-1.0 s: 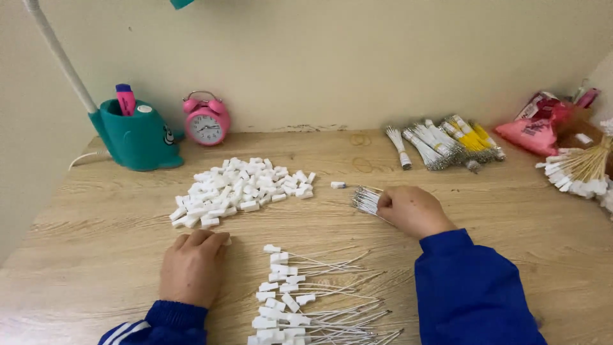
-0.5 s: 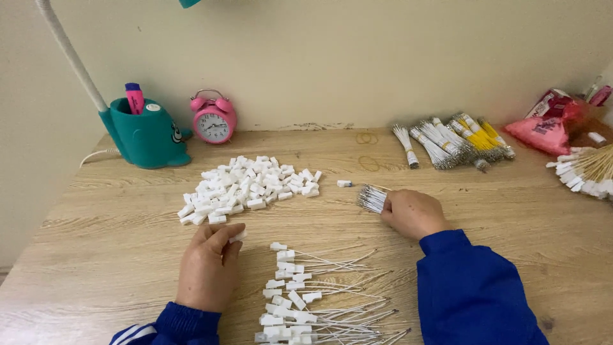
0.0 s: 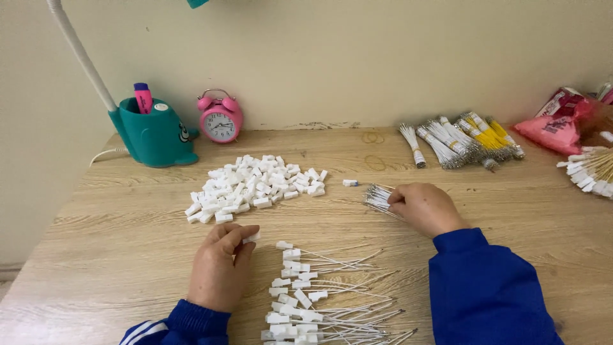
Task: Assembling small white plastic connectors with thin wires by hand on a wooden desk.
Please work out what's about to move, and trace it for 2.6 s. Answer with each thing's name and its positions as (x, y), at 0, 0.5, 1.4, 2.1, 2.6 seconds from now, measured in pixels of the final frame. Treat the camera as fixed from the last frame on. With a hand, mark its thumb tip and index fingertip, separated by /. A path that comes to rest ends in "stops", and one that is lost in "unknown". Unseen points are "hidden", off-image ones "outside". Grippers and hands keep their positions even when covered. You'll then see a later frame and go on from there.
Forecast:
small white plastic connector: (251, 238) (257, 237) (259, 238) (259, 238) (275, 239)
thin white wire: hidden hidden (370, 248) (387, 235) (349, 213)
left hand: (250, 242)/(255, 229) (256, 243)/(264, 229) (259, 245)/(265, 231) (259, 245)/(265, 231) (276, 248)/(277, 231)
right hand: (392, 206)/(390, 206) (389, 188)/(387, 194) (363, 244)/(366, 245) (388, 235)/(391, 236) (355, 215)/(348, 214)

